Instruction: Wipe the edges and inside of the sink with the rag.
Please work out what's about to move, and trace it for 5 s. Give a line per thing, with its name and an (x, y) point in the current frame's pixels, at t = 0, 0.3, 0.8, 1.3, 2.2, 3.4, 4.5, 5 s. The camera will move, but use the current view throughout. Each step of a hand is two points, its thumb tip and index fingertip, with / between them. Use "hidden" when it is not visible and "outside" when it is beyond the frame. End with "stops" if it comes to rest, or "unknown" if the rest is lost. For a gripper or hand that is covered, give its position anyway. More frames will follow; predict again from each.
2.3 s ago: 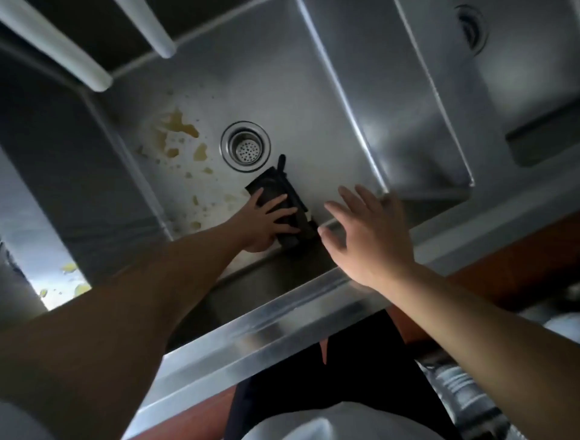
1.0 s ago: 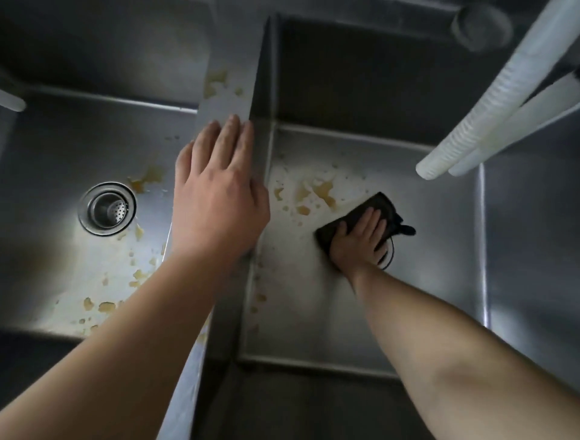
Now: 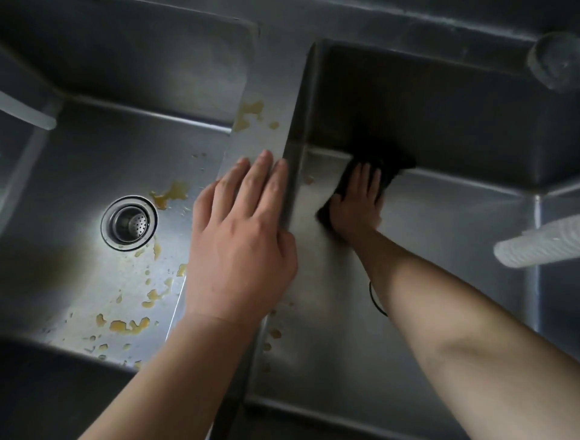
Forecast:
dark gray rag: (364, 181) (314, 172) (288, 312) (293, 399) (368, 353) (212, 181) outside outside
left hand: (277, 224)/(275, 159) (277, 226)/(276, 158) (248, 275)/(238, 201) outside outside outside outside outside
right hand: (338, 196)/(361, 166) (296, 194)/(303, 158) (289, 348)/(272, 310) (327, 415)/(280, 410) (370, 364)/(370, 338) (225, 227)/(218, 186) outside outside

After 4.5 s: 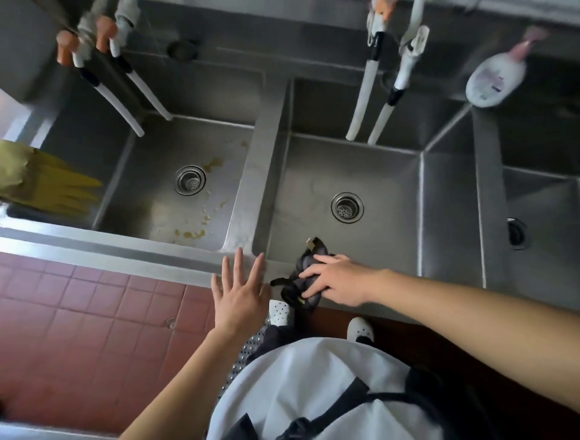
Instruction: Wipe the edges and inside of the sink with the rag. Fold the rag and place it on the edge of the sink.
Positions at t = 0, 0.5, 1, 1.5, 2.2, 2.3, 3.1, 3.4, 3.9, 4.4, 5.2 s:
dark gray rag: (306, 275) (439, 298) (518, 294) outside outside outside (544, 327) (512, 296) (505, 295) (508, 297) outside
left hand: (266, 281)/(260, 251) (360, 325)/(373, 284) (430, 324)/(421, 277) outside outside outside (506, 284)/(508, 271) (490, 322)/(488, 288) (466, 347)/(480, 314) (476, 345)/(470, 318) (579, 267)/outside
right hand: (323, 289)/(300, 295) (452, 318)/(429, 319) (540, 302)/(527, 283) outside outside outside (573, 292)/(569, 282) (519, 312)/(531, 282) (530, 345)/(529, 327) (550, 348)/(548, 329) outside

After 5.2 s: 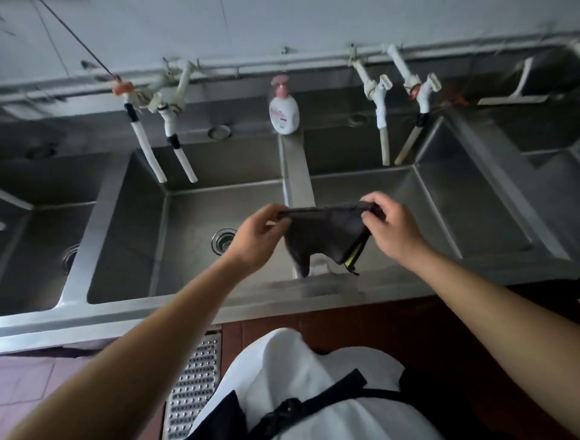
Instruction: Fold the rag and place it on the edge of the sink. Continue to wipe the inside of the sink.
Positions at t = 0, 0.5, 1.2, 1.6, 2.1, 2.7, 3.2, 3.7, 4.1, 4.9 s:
dark gray rag: (328, 234) (321, 270) (316, 295) (320, 303) (302, 296) (133, 325) (78, 294) (199, 209) (174, 271) (33, 199)
left hand: (287, 222)/(292, 219) (281, 230)/(288, 231) (278, 296)/(285, 291) (296, 298)/(293, 286) (274, 299)/(280, 284) (94, 340)/(102, 316) (55, 269)/(57, 252) (100, 241)/(100, 223) (104, 234)/(104, 218) (36, 217)/(34, 195)
right hand: (362, 214)/(356, 212) (345, 226)/(342, 221) (357, 303)/(351, 296) (344, 307)/(354, 287) (322, 287)/(319, 280) (178, 326)/(155, 310) (85, 283)/(82, 279) (201, 213)/(195, 204) (168, 277)/(167, 274) (25, 204)/(23, 204)

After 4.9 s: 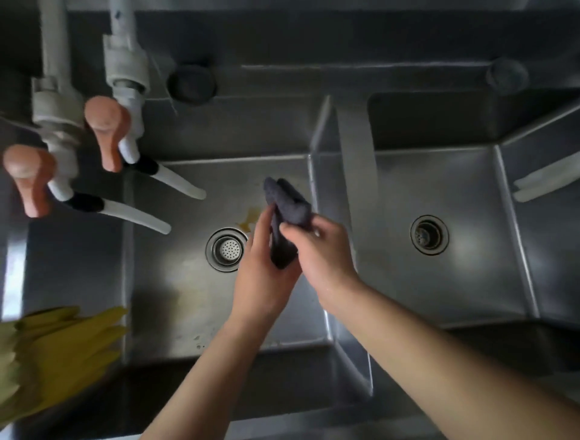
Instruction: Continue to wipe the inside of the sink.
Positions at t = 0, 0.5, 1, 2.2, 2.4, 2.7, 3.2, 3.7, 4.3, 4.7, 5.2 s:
dark gray rag: (286, 218) (232, 210) (294, 256) (274, 174) (288, 180) (285, 250) (292, 159) (290, 186) (259, 337) (200, 329) (200, 268)
left hand: (301, 255)/(276, 204) (231, 230)/(228, 205) (306, 268)/(305, 251) (298, 184)/(291, 163) (307, 194)/(308, 175) (291, 273)/(305, 259) (304, 163)/(299, 150) (306, 196)/(307, 190) (266, 349)/(275, 345) (210, 317)/(218, 311) (219, 274)/(222, 257)
right hand: (279, 229)/(276, 229) (314, 199)/(315, 177) (329, 205)/(333, 176) (330, 210)/(334, 180) (331, 209)/(334, 180) (329, 209)/(334, 182) (329, 210)/(334, 181) (325, 211)/(331, 182) (294, 341)/(292, 296) (274, 370)/(285, 355) (276, 373)/(288, 337)

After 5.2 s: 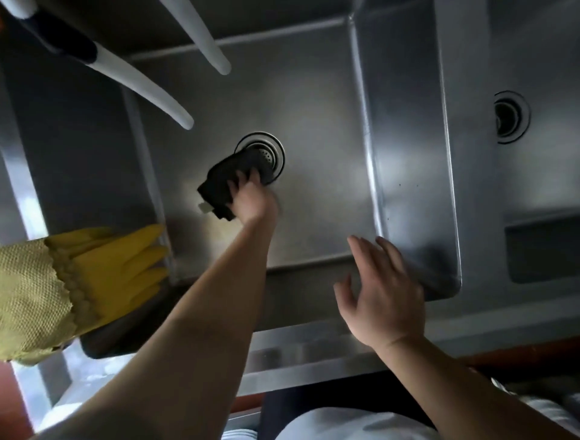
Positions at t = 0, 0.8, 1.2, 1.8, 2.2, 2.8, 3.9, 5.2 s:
dark gray rag: (233, 181) (311, 240) (278, 271) (204, 181) (247, 239) (164, 109) (302, 239) (576, 385)
left hand: (256, 186)/(255, 168) (303, 241)/(308, 222) (271, 261)/(270, 244) (111, 342)/(47, 333) (111, 351)/(47, 335) (112, 351)/(51, 333) (116, 348)/(51, 333) (557, 434)/(571, 365)
right hand: (346, 276)/(353, 240) (334, 276)/(349, 217) (275, 259)/(248, 236) (199, 210)/(179, 188) (268, 264)/(246, 265) (149, 128)/(145, 98) (312, 258)/(282, 256) outside

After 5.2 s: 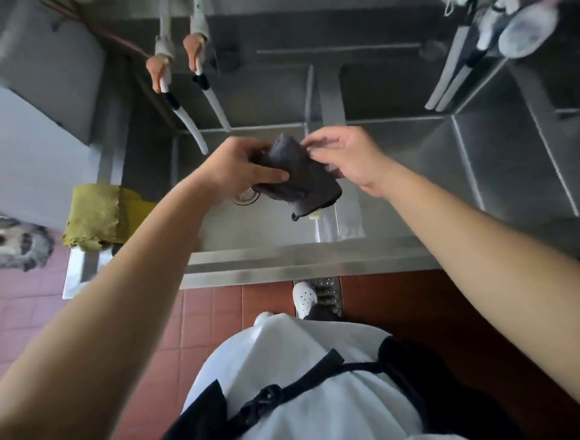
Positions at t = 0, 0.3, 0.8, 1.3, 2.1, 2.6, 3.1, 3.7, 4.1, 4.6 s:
dark gray rag: (299, 177) (271, 201) (341, 187) (340, 216) (340, 144) (318, 214) (262, 154) (281, 168) (297, 144) (263, 142)
left hand: (286, 180)/(287, 160) (273, 196)/(267, 181) (347, 190)/(347, 189) (357, 243)/(359, 228) (349, 157)/(354, 145) (306, 212)/(315, 197) (271, 172)/(275, 162) (289, 174)/(278, 160) (301, 151)/(301, 134) (261, 152)/(261, 136)
right hand: (311, 156)/(301, 146) (371, 192)/(363, 186) (390, 236)/(389, 226) (375, 262)/(387, 249) (364, 258)/(380, 243) (367, 207)/(377, 193) (318, 129)/(325, 103) (322, 128)/(325, 106) (323, 130)/(325, 106) (275, 168)/(279, 150)

